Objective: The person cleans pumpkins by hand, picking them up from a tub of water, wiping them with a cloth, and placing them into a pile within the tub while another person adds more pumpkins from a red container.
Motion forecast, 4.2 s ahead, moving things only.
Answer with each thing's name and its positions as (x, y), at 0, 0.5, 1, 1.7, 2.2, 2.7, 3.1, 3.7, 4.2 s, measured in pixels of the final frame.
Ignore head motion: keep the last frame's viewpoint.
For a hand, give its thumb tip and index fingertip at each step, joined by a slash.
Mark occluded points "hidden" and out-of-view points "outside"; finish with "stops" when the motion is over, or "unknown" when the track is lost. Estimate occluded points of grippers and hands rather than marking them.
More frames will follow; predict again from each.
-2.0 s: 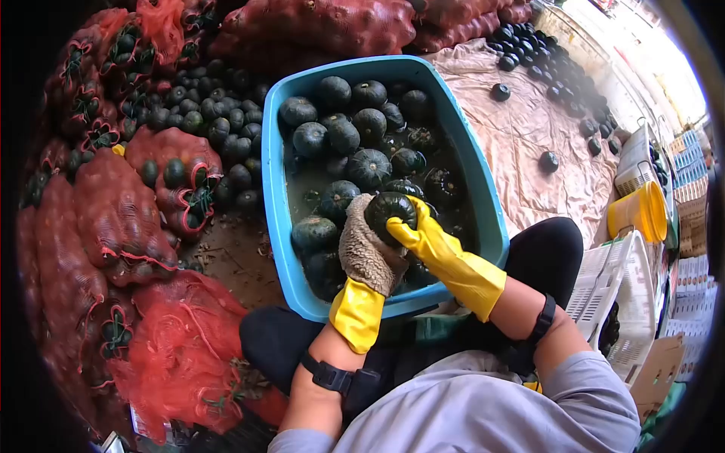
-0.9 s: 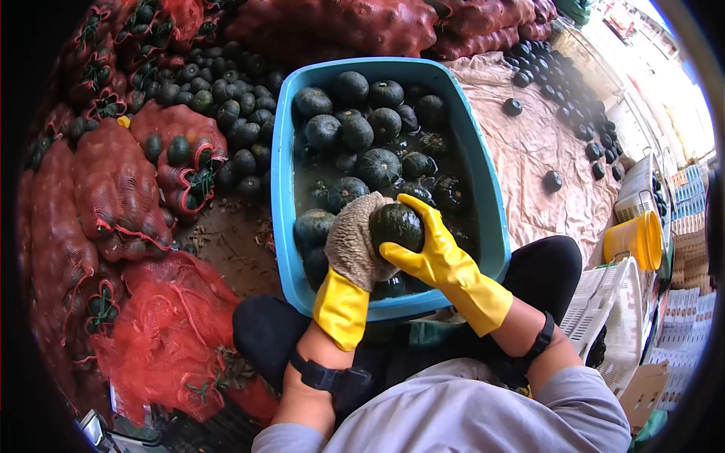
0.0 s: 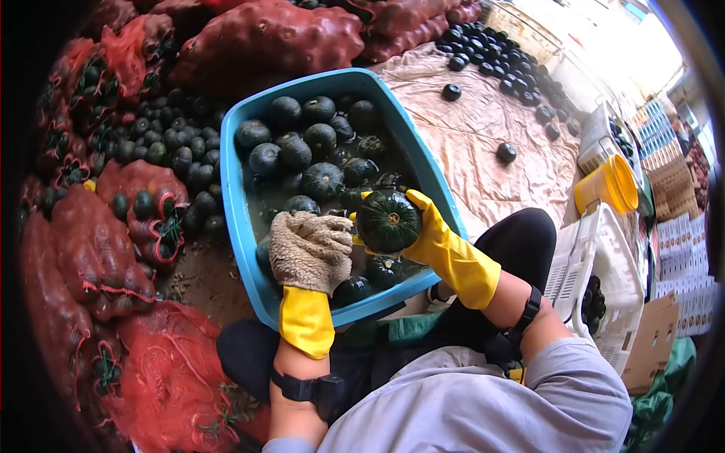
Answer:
beige fuzzy wiping cloth: (309, 251) (307, 250) (317, 245) (319, 240) (339, 254) (324, 259) (311, 257) (309, 246) (310, 248)
dark green pumpkin: (387, 221) (547, 174) hidden hidden hidden hidden hidden hidden hidden
dark green pumpkin: hidden hidden hidden (347, 244) (356, 218) (347, 225) (346, 240) (343, 236) (364, 219)
left hand: (287, 212)/(313, 212) (288, 214)/(309, 222) (344, 245)/(342, 229) (360, 222)/(351, 207) (382, 229)/(361, 200) (381, 241)/(352, 206) (360, 237)/(345, 212) (355, 242)/(337, 209) (303, 209)/(331, 208)
right hand: (412, 182)/(363, 192) (570, 169)/(551, 158) (466, 156)/(456, 132) (339, 264)/(333, 218) (342, 226)/(352, 191) (358, 204)/(357, 182) (347, 237)/(344, 213) (347, 254)/(343, 200) (371, 224)/(369, 201)

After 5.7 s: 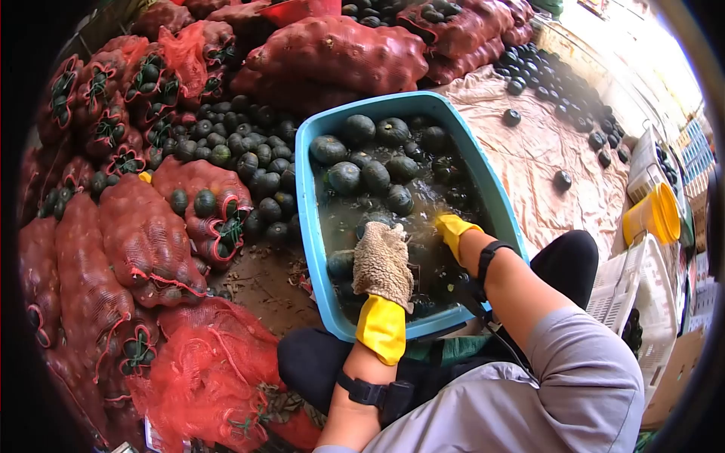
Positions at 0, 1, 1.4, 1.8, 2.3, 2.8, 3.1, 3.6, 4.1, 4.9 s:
beige fuzzy wiping cloth: (383, 264) (408, 277) (397, 277) (387, 272) (391, 278) (378, 268) (391, 267) (403, 271) (386, 272) (389, 263)
dark green pumpkin: hidden (428, 258) (421, 252) (413, 254) (413, 244) (408, 252) (422, 248) (425, 251) (524, 208) hidden
left hand: (381, 235)/(383, 225) (453, 253)/(445, 240) (395, 228)/(420, 226) (391, 232)/(407, 228) (392, 238)/(396, 228) (417, 240)/(415, 230) (392, 223)/(407, 225) (432, 242)/(419, 228) (421, 240)/(421, 239) (380, 224)/(397, 219)
right hand: (415, 233)/(416, 212) (425, 251)/(424, 222) (432, 234)/(427, 212) (414, 270)/(415, 232) (423, 264)/(422, 224) (422, 257)/(413, 220) (416, 273)/(415, 216) (415, 258)/(428, 229) (562, 191)/(517, 184) (417, 211)/(425, 195)

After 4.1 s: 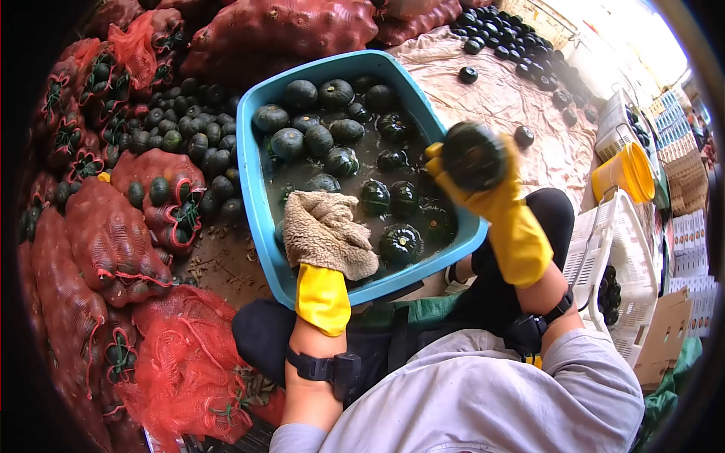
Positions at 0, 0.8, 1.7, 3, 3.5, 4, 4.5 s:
beige fuzzy wiping cloth: (325, 233) (334, 226) (336, 236) (340, 235) (350, 231) (336, 231) (307, 237)
dark green pumpkin: hidden (371, 158) (350, 224) (356, 203) (361, 203) (415, 192) (640, 264)
left hand: (357, 196)/(360, 196) (321, 186)/(338, 179) (374, 206)/(352, 185) (368, 217)/(347, 192) (366, 204)/(348, 188) (314, 197)/(326, 198) (348, 255)/(346, 219)
right hand: (515, 136)/(463, 131) (362, 170)/(371, 153) (362, 225)/(348, 198) (359, 211)/(361, 184) (362, 207)/(363, 175) (439, 156)/(388, 170) (609, 148)/(596, 127)

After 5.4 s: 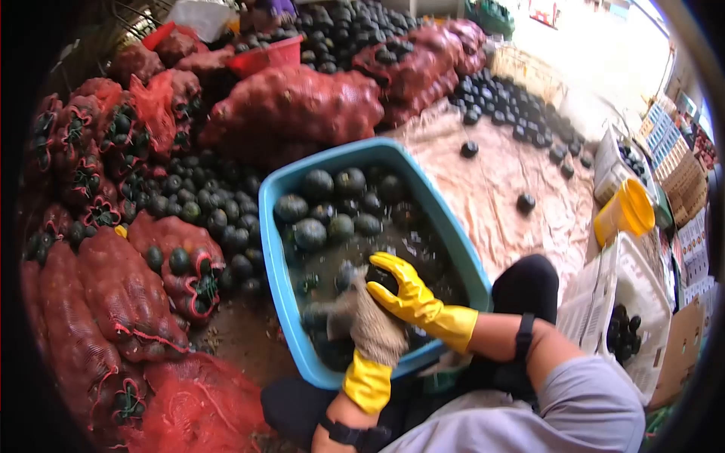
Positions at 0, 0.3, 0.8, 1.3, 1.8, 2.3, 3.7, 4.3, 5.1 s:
beige fuzzy wiping cloth: (369, 320) (359, 311) (376, 321) (362, 331) (361, 325) (352, 322) (364, 321) (356, 317) (371, 324)
dark green pumpkin: (382, 281) (387, 317) (396, 293) (382, 300) (385, 299) (380, 306) hidden hidden hidden
left hand: (403, 293)/(387, 277) (392, 303)/(379, 285) (397, 303)/(379, 273) (412, 306)/(387, 280) (392, 311)/(368, 286) (393, 332)/(366, 287) (355, 291)/(376, 287) (390, 293)/(384, 280) (402, 307)/(382, 275)
right hand: (370, 288)/(376, 261) (376, 331)/(380, 303) (387, 298)/(387, 274) (396, 278)/(395, 257) (381, 313)/(383, 276) (380, 324)/(375, 281) (517, 231)/(502, 210) (372, 315)/(360, 275) (374, 297)/(375, 277)

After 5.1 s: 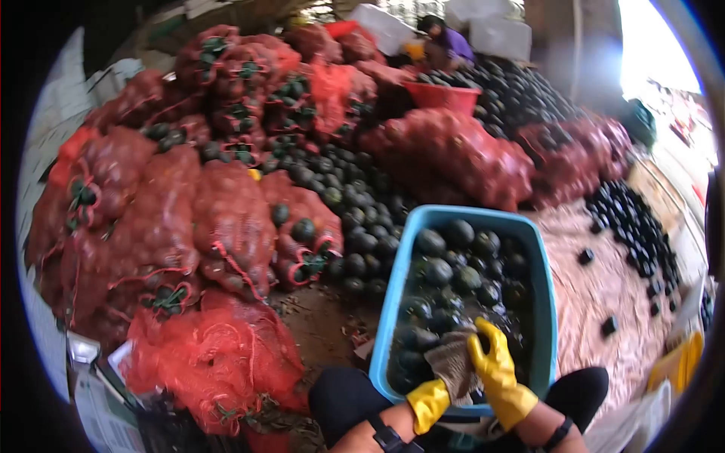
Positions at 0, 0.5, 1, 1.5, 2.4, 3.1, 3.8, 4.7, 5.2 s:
beige fuzzy wiping cloth: (452, 364) (439, 350) (439, 353) (454, 360) (442, 352) (466, 369) (441, 353) (439, 357) (436, 351)
dark green pumpkin: (481, 345) (471, 352) (467, 348) (477, 336) hidden hidden hidden hidden hidden
dark green pumpkin: hidden hidden hidden hidden (521, 328) (491, 329) (465, 357) (465, 348) (470, 360)
left hand: (482, 362)/(484, 328) (479, 367)/(476, 330) (473, 344)/(476, 329) (488, 345)/(479, 322) (476, 371)/(468, 347) (471, 331)/(490, 330) (480, 362)/(477, 343) (480, 353)/(475, 330) (473, 349)/(475, 338)
right hand: (471, 342)/(480, 327) (464, 357)/(472, 330) (469, 349)/(471, 328) (479, 331)/(494, 318) (507, 357)/(508, 323) (482, 324)/(491, 316) (464, 354)/(466, 335) (471, 343)/(471, 324) (490, 339)/(465, 340)

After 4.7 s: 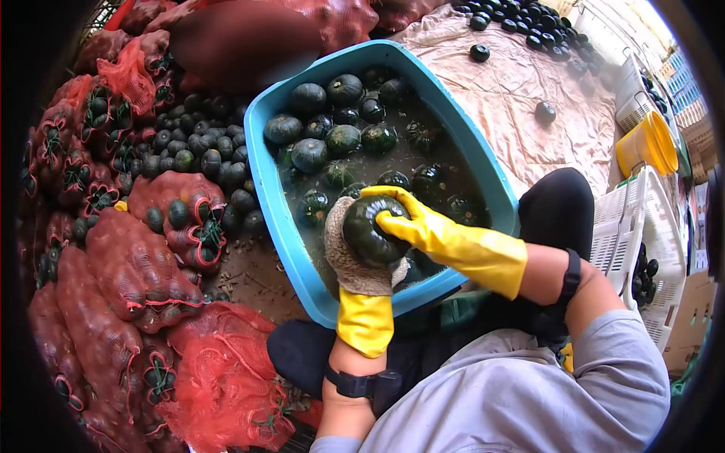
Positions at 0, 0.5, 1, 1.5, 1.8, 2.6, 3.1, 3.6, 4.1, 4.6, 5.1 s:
beige fuzzy wiping cloth: (355, 258) (349, 250) (365, 238) (369, 234) (388, 257) (353, 224) (383, 241) (364, 235) (368, 241) (360, 244) (343, 241)
dark green pumpkin: (376, 230) (397, 235) hidden hidden hidden hidden hidden hidden hidden hidden hidden
dark green pumpkin: hidden hidden (433, 245) (439, 215) (392, 191) (382, 219) (397, 193) (391, 210) (403, 218) (388, 214) (382, 225)
left hand: (400, 224)/(377, 200) (390, 222)/(384, 207) (410, 227)/(412, 222) (379, 201)/(375, 193) (426, 219)/(393, 196) (373, 190)/(392, 178) (421, 220)/(393, 179) (389, 207)/(382, 184) (382, 209)/(381, 207) (385, 211)/(367, 197) (339, 204)/(353, 193)
right hand: (375, 225)/(366, 197) (402, 201)/(378, 213) (469, 242)/(443, 209) (442, 236)/(422, 196) (381, 207)/(387, 172) (377, 242)/(376, 183) (386, 214)/(393, 163) (392, 204)/(383, 181) (404, 188)/(394, 178) (386, 224)/(386, 176) (382, 243)/(375, 189)

